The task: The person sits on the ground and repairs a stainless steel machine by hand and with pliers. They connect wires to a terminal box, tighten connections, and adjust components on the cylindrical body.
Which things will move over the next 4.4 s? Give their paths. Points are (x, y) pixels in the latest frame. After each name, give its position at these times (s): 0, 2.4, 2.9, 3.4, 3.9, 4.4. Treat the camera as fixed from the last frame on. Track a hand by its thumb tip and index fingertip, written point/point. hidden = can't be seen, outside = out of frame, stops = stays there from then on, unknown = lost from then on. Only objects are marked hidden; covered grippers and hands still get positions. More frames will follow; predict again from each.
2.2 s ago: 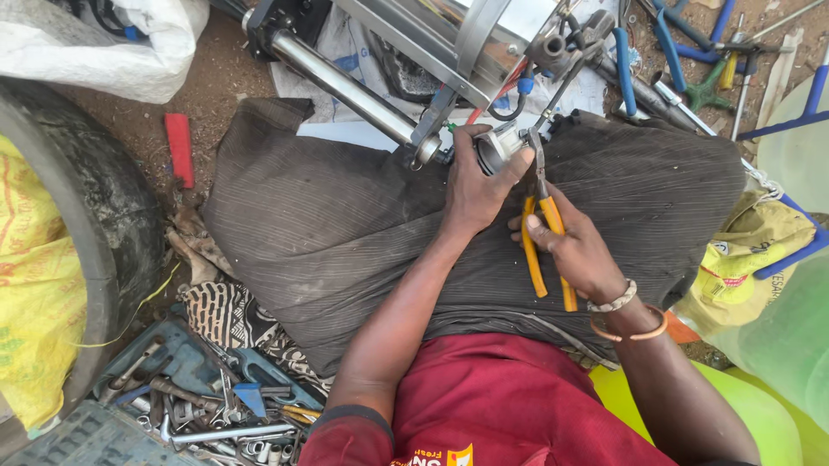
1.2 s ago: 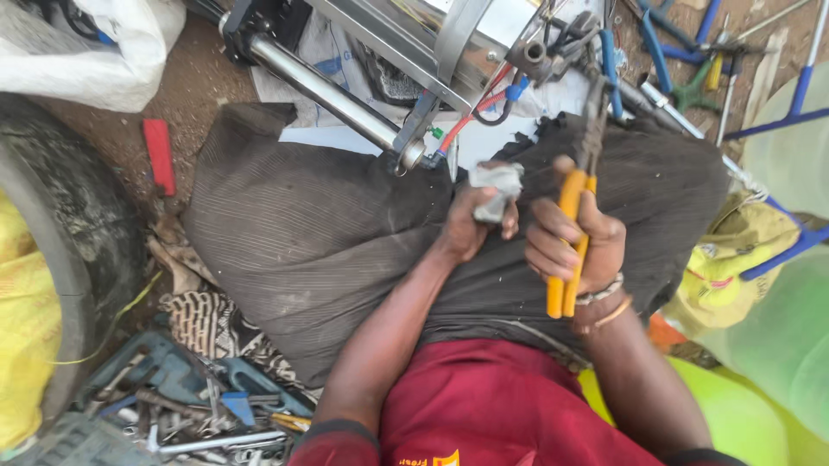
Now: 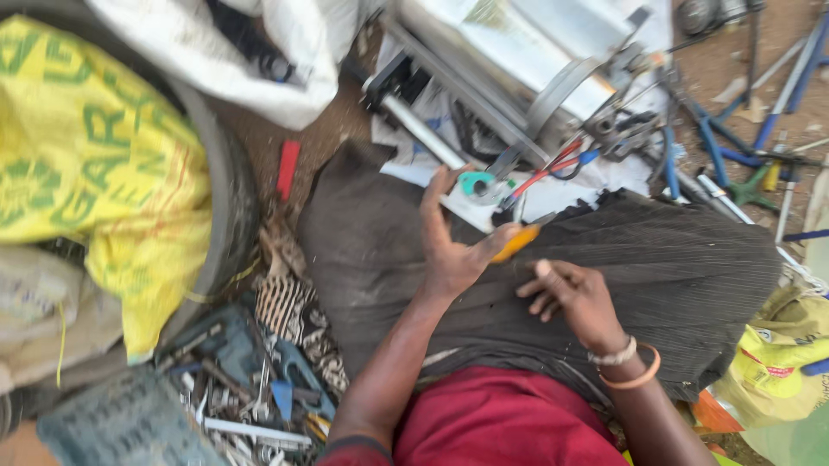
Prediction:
right hand: (542, 266)/(528, 269) outside outside unknown

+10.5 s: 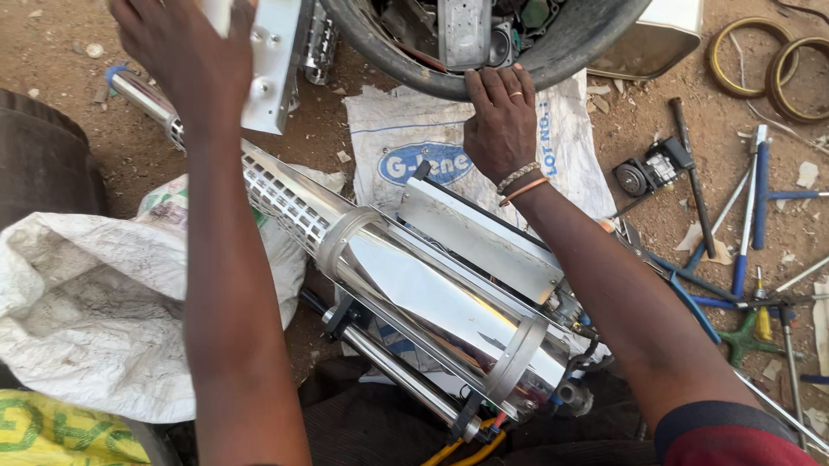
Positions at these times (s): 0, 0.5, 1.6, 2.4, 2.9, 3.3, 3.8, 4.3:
yellow-handled pliers: (474, 447) (474, 447) (474, 447) (474, 447) (474, 447) (474, 447) (477, 459) outside
bent metal cover panel: (266, 62) (248, 99) (248, 99) hidden hidden hidden hidden hidden
short black hose: hidden hidden hidden (619, 413) (622, 392) (635, 411) stops
left hand: (250, 27)/outside (336, 391)/(308, 369) outside outside outside (593, 454)/(616, 410) outside/(489, 452) outside
right hand: (480, 115)/(470, 69) (480, 89)/(468, 38) (638, 408)/(635, 393) (618, 401)/(638, 362) (597, 396)/(613, 364) (649, 409)/(638, 378) (659, 447)/(658, 427) outside

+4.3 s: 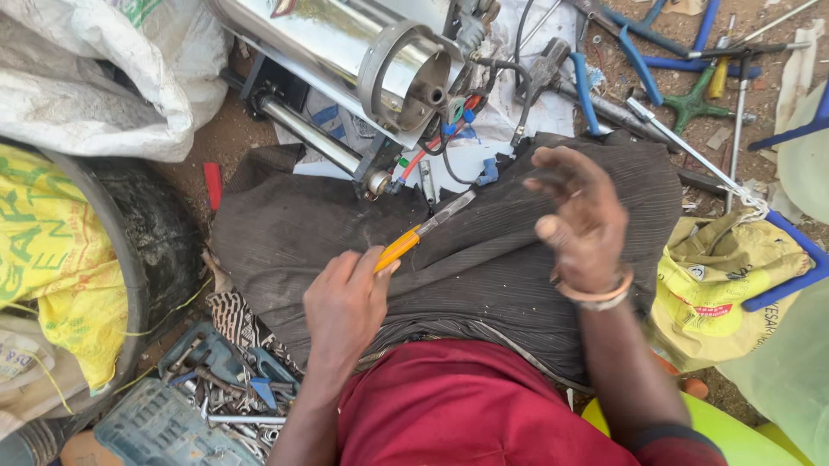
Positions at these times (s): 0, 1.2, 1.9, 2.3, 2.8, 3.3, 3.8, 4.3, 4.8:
yellow-handled pliers: (408, 241) (569, 69) (558, 82) (561, 90) (602, 70) (607, 93) (581, 73) (584, 43) (576, 56)
stainless steel cylindrical machine: (317, 36) (308, 24) (325, 31) (325, 25) (325, 31) (332, 32) (333, 27) (341, 29) (342, 32)
left hand: (396, 266)/(381, 248) (476, 95)/(489, 90) (481, 98)/(503, 89) (468, 104)/(494, 84) (474, 114)/(491, 102) (488, 97)/(503, 93) (497, 104)/(518, 96) (490, 108)/(511, 95) (494, 102)/(516, 98)
right hand: (535, 228)/(551, 151) (552, 87)/(564, 74) (551, 103)/(547, 66) (545, 116)/(551, 82) (610, 95)/(627, 74) (595, 109)/(610, 79) (571, 89)/(570, 60) (624, 54)/(576, 31) (601, 82)/(580, 36)

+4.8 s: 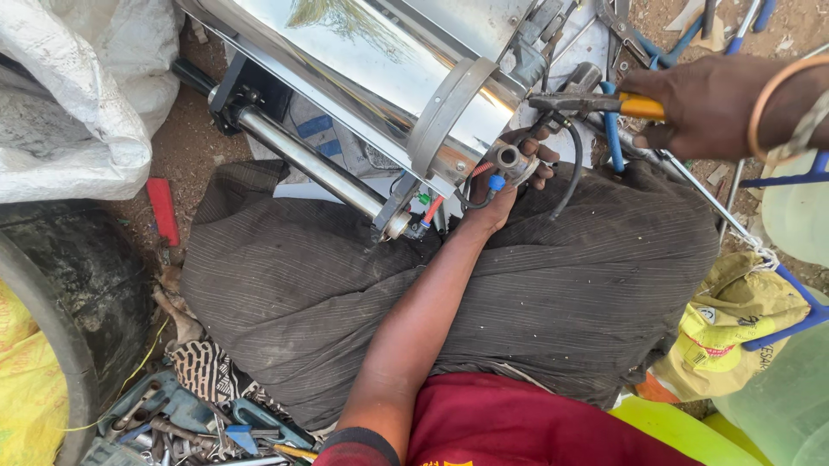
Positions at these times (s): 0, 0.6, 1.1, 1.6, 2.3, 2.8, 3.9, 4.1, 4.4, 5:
yellow-handled pliers: (628, 105) (620, 144) (613, 201) (565, 223) (606, 201) (641, 126) (617, 84) (622, 112) (619, 181) (534, 218)
stainless steel cylindrical machine: (352, 47) (370, 49) (356, 47) (346, 43) (346, 25) (338, 38) (360, 44) (366, 37) (366, 35) (344, 45)
short black hose: (578, 153) (578, 153) (578, 135) (556, 156) (617, 145) (600, 142) hidden hidden hidden hidden
left hand: (529, 143)/(546, 134) (537, 198)/(512, 164) (522, 133)/(499, 90) (516, 127)/(492, 90) (529, 170)/(514, 138) (590, 195)/(584, 134) (530, 178)/(532, 141) (520, 181)/(516, 153) (516, 204)/(504, 190) (491, 235)/(497, 197)
right hand: (651, 135)/(627, 79) (629, 159)/(621, 110) (590, 188)/(569, 200) (552, 229)/(534, 209) (588, 178)/(572, 172) (635, 146)/(622, 95) (649, 101)/(615, 61) (611, 147)/(636, 132) (579, 167)/(568, 195) (557, 199)/(510, 201)

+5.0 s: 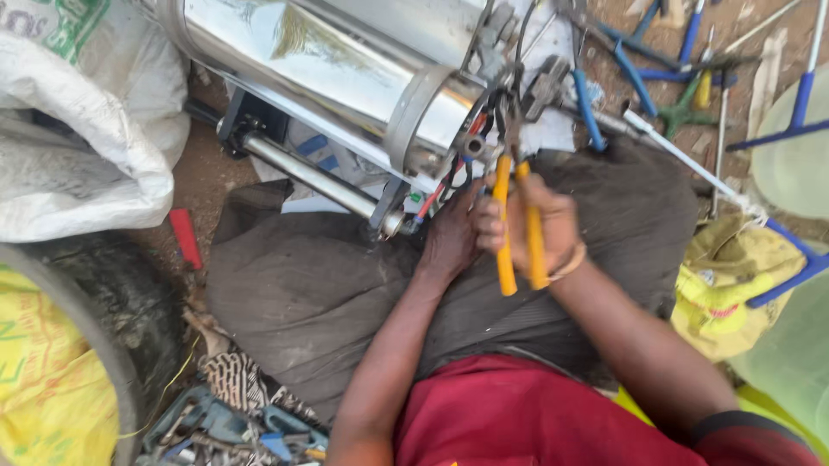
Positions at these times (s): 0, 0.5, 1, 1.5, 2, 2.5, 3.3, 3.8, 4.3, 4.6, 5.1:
yellow-handled pliers: (517, 194) (566, 179) (560, 148) (559, 171) (780, 203) (642, 225) (587, 107) (576, 114) (548, 205) (524, 323) (579, 201)
stainless steel cylindrical machine: (324, 58) (330, 60) (335, 65) (337, 73) (339, 74) (353, 100) stops
short black hose: hidden hidden hidden hidden hidden (518, 119) hidden hidden hidden (507, 150) (490, 190)
left hand: (483, 222)/(484, 185) (522, 90)/(487, 81) (510, 90)/(486, 90) (510, 106)/(488, 95) (528, 133)/(509, 114) (522, 182)/(516, 162) (462, 165)/(459, 139) (468, 169)/(465, 141) (475, 180)/(476, 148) (496, 198)/(492, 184) (487, 231)/(488, 216)
right hand: (536, 174)/(492, 181) (556, 191)/(529, 188) (583, 184)/(580, 161) (559, 204)/(572, 197) (740, 247)/(759, 228) (630, 229)/(612, 217) (628, 122)/(586, 77) (603, 142)/(624, 124) (544, 219)/(523, 254) (520, 337)/(492, 324) (576, 210)/(551, 202)

